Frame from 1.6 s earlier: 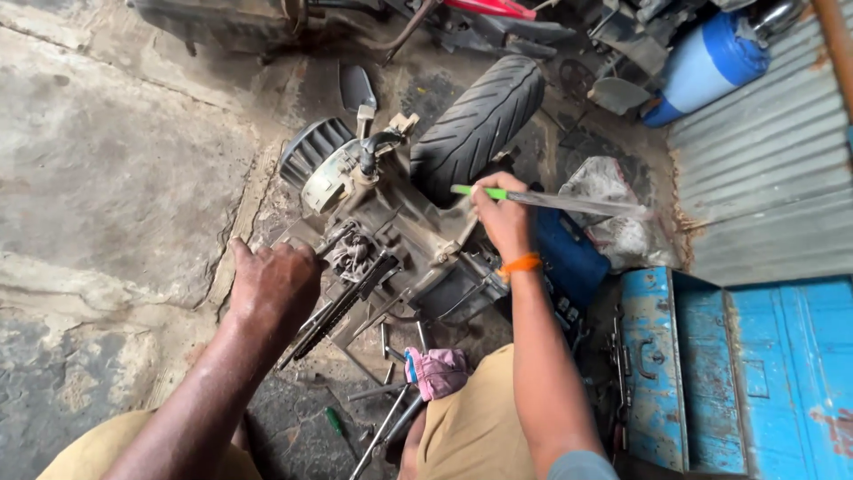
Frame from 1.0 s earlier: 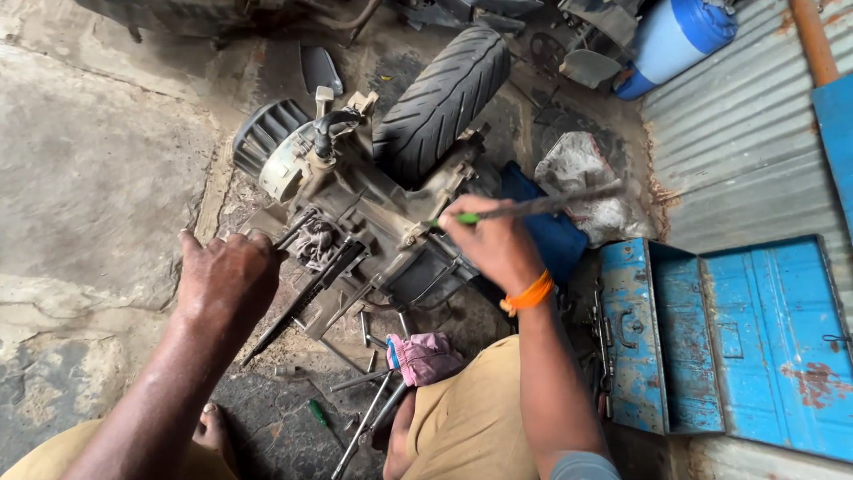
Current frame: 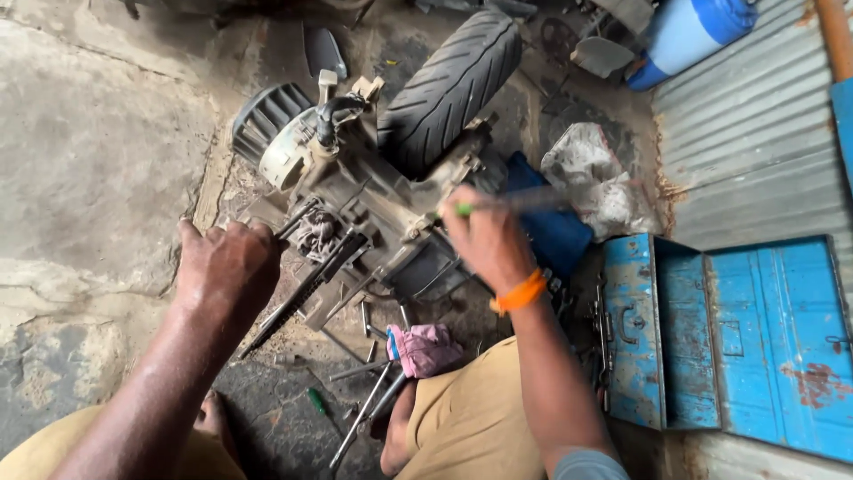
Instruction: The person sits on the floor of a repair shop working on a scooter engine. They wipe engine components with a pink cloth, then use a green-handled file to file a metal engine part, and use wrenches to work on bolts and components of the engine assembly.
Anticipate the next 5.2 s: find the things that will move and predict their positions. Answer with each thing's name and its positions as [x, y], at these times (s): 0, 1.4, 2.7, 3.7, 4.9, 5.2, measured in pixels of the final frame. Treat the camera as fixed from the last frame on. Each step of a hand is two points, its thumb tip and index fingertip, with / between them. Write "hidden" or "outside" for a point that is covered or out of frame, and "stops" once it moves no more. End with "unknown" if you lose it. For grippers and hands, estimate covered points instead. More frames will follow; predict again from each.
green and black hacksaw blade: [504, 204] [516, 193] [496, 131] [511, 126] [518, 116] [548, 115]
left hand: [250, 249]/[242, 252] [247, 252]/[239, 245] [265, 245]/[249, 274] [282, 258]/[251, 268] [282, 264]/[259, 259] [288, 272]/[258, 265]
right hand: [448, 203]/[453, 208] [439, 209]/[445, 205] [452, 184]/[449, 185] [462, 171]/[460, 175] [466, 174]/[460, 179] [484, 163]/[479, 165]

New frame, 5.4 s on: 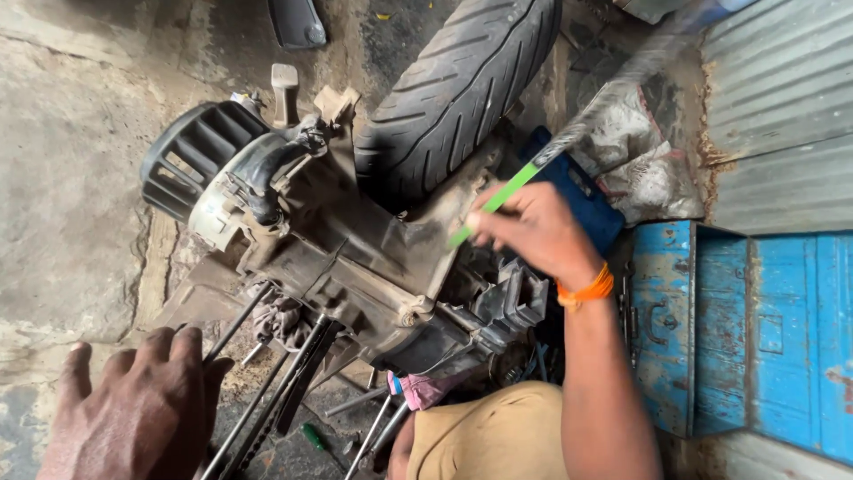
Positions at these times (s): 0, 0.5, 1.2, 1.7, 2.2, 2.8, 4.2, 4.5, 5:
green and black hacksaw blade: [570, 133] [545, 141] [697, 174] [682, 176] [592, 221] [594, 295] [303, 390] [210, 301] [180, 357]
right hand: [470, 229]/[464, 230] [469, 233]/[463, 231] [604, 153]/[598, 152] [593, 168]/[588, 174] [497, 208]/[497, 209] [527, 215]/[533, 210] [362, 410]/[350, 394] [377, 404]/[368, 388] [362, 402]/[351, 391]

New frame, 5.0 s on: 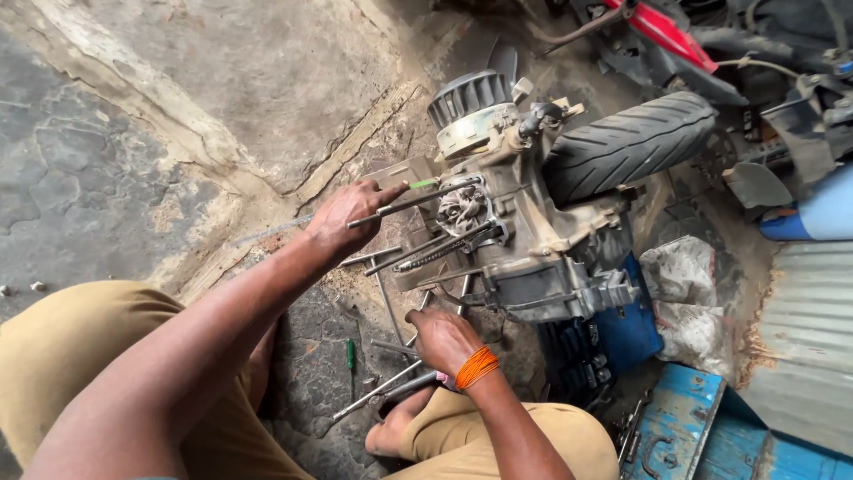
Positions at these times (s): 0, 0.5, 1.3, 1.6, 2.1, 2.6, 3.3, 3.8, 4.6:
green and black hacksaw blade: [336, 208] [305, 182] [314, 208] [345, 216] [356, 223] [359, 228] [325, 209] [323, 152] [294, 119]
left hand: [375, 192]/[405, 185] [356, 163]/[375, 147] [382, 173]/[395, 171] [380, 184]/[385, 191] [383, 198]/[401, 190] [392, 207]/[398, 209] [381, 189]/[378, 197] [386, 170]/[372, 178] [365, 138]/[354, 141]

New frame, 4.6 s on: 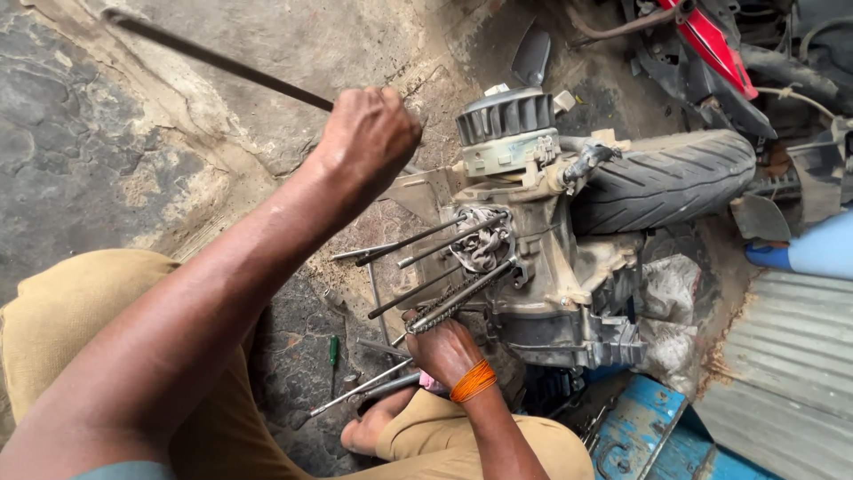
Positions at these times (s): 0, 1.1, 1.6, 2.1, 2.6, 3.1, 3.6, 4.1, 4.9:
green and black hacksaw blade: [304, 96] [343, 142] [372, 141] [373, 202] [434, 326] [448, 354] [448, 337] [473, 338] [465, 344]
scooter engine with rear wheel: [554, 228] [555, 234] [550, 223] [545, 207] [545, 207] [545, 207] [545, 207] [545, 207] [535, 215]
left hand: [384, 130]/[370, 131] [416, 164]/[398, 172] [371, 113]/[370, 106] [369, 190]/[366, 167] [401, 318]/[391, 322] [388, 364]/[391, 343] [432, 324]/[431, 312] [482, 291]/[486, 260] [454, 243]/[456, 226]
right hand: [414, 334]/[408, 317] [403, 334]/[405, 322] [411, 336]/[409, 325] [382, 309]/[409, 262] [427, 322]/[430, 299] [443, 345]/[447, 330] [429, 352]/[437, 336] [459, 330]/[458, 321] [454, 324]/[458, 311]

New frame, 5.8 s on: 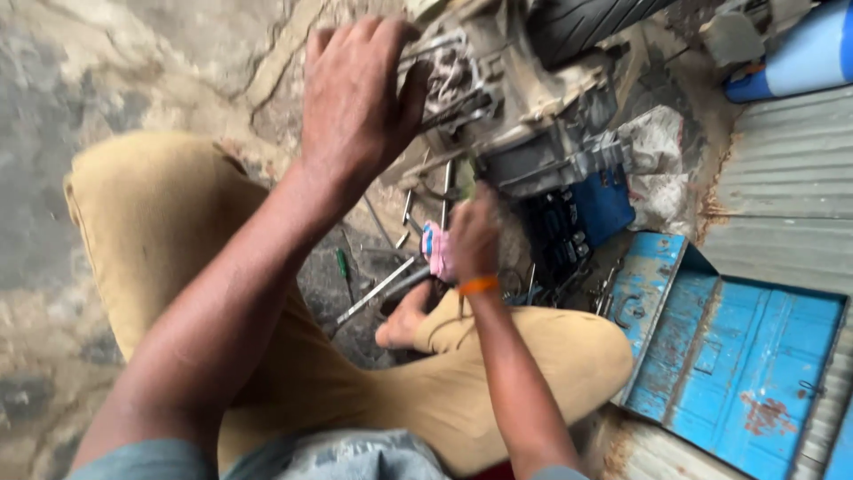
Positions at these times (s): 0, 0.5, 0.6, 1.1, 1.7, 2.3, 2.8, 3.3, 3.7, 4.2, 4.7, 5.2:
green and black hacksaw blade: [467, 233] [468, 232] [453, 235] [445, 236] [450, 240] [384, 230] [359, 239] [342, 240] [338, 251] hidden hidden hidden
left hand: [421, 64]/[412, 30] [421, 84]/[410, 51] [418, 84]/[408, 46] [418, 93]/[403, 59] [419, 90]/[402, 58] [419, 88]/[395, 61] [417, 96]/[399, 70] [416, 91]/[395, 72] [416, 91]/[394, 71] [419, 88]/[395, 73] [421, 89]/[394, 71] [426, 91]/[395, 74]
right hand: [453, 212]/[454, 201] [461, 211]/[459, 191] [450, 214]/[450, 199] [443, 219]/[447, 201] [444, 209]/[449, 199] [394, 204]/[388, 210] [374, 178]/[377, 168] [375, 183]/[378, 173] [366, 184]/[371, 176] [390, 172]/[385, 164] [399, 175]/[395, 165] [408, 154]/[409, 135]

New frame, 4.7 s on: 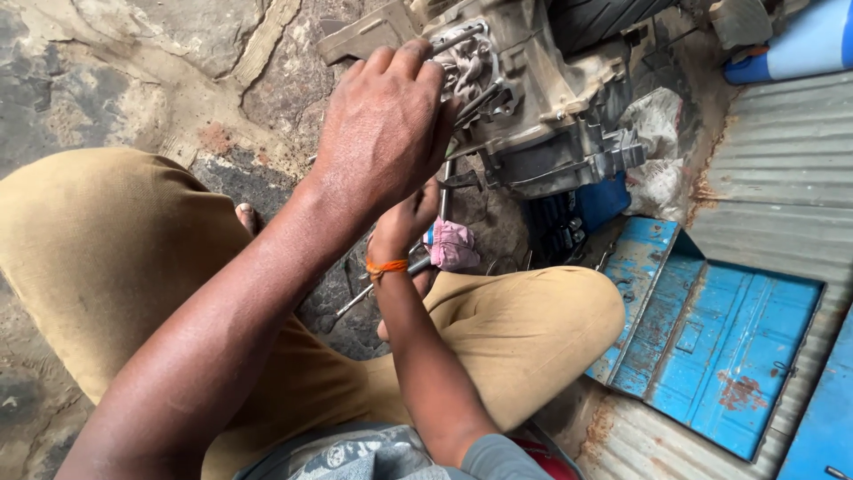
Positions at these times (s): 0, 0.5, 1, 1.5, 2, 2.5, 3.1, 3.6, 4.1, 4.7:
green and black hacksaw blade: hidden hidden hidden [419, 216] [425, 212] [419, 217] [361, 227] [394, 228] [436, 224] [443, 242]
scooter engine with rear wheel: [538, 71] [540, 66] [540, 64] [542, 68] [542, 74] [547, 73] [558, 80] [557, 77] [546, 73] [534, 59]
right hand: [413, 176]/[408, 165] [422, 154]/[423, 133] [409, 156]/[410, 147] [417, 156]/[414, 164] [420, 165]/[421, 163] [406, 177]/[407, 178] [404, 176]/[392, 183] [412, 168]/[401, 183] [439, 169]/[444, 163] [448, 168]/[443, 174]

